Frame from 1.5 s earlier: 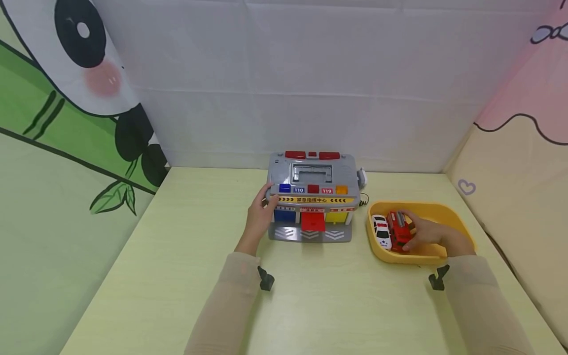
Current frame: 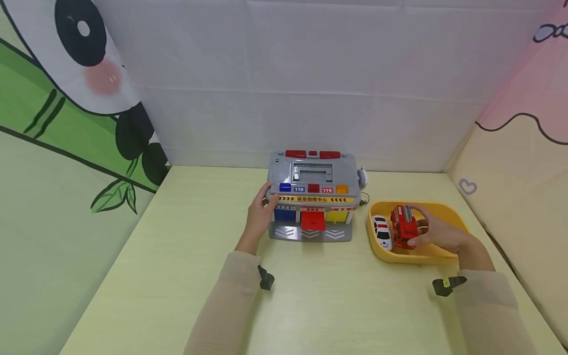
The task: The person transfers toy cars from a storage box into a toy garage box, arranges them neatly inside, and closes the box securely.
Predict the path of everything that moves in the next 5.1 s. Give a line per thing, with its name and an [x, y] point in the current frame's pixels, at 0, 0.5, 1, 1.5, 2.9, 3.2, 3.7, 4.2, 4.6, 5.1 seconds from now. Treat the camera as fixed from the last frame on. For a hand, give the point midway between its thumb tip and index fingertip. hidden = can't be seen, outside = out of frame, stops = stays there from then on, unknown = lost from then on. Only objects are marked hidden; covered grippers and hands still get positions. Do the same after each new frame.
red toy fire truck: [405, 226] [402, 228] [395, 232] [385, 235] [347, 245] [337, 247] [325, 247] [316, 244] [314, 243] [312, 241]
right hand: [399, 222] [396, 224] [387, 228] [378, 231] [338, 240] [331, 241] [317, 238] [311, 234] [307, 235] [305, 230]

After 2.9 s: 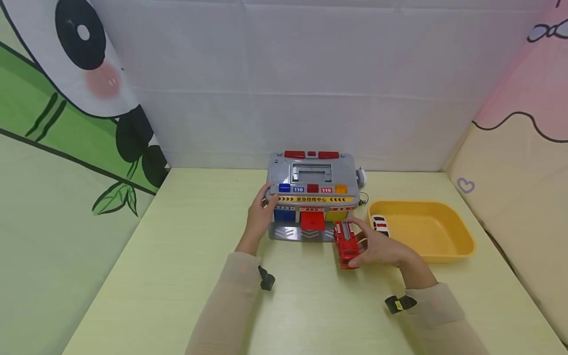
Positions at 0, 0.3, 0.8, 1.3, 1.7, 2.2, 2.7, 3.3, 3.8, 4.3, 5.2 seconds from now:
red toy fire truck: [346, 245] [337, 247] [324, 246] [315, 244] [314, 243] [311, 240] [311, 238] [313, 237] [311, 234] hidden hidden
right hand: [338, 239] [330, 240] [317, 238] [310, 234] [307, 235] [305, 230] [308, 233] [310, 236] [311, 234] [310, 234] [311, 229]

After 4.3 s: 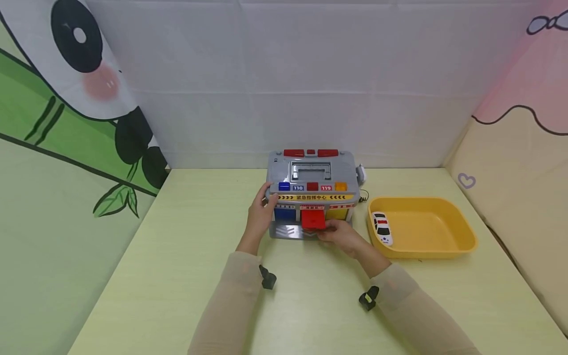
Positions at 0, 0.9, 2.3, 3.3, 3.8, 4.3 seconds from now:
right hand: [311, 232] [311, 228] [310, 202] stops

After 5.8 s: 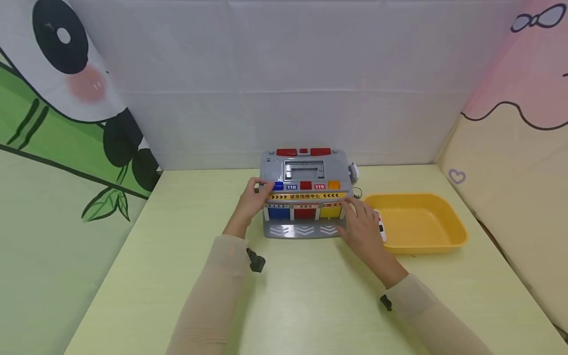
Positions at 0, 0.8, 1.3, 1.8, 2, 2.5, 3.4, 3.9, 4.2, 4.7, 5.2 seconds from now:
right hand: [330, 215] [349, 215] [352, 215] [362, 213] [365, 213] [370, 213] [370, 215] [368, 218] stops

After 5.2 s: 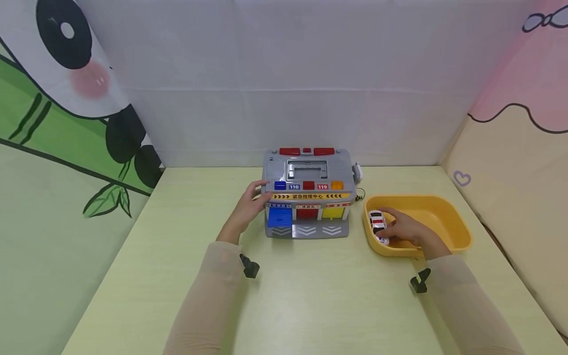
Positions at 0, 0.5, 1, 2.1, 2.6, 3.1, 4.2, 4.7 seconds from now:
white toy police car: [379, 227] [380, 226] [386, 223] [374, 228] [354, 235] [339, 238] [304, 239] [293, 239]
right hand: [368, 221] [370, 221] [380, 216] [367, 221] [348, 225] [332, 229] [298, 229] [288, 228]

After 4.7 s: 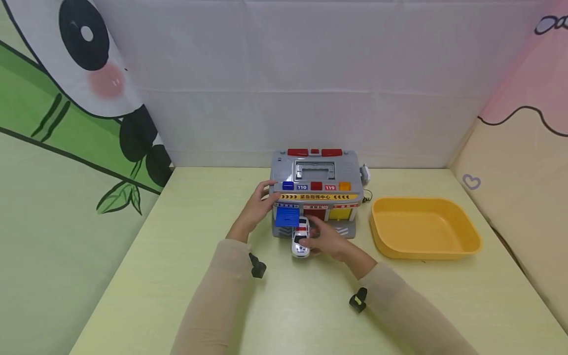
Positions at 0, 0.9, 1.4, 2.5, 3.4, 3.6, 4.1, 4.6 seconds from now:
white toy police car: [301, 238] [289, 239] [288, 238] [288, 231] hidden hidden hidden hidden
right hand: [294, 228] [284, 227] [284, 228] [286, 231] [294, 223] [294, 221] [292, 213] [292, 206]

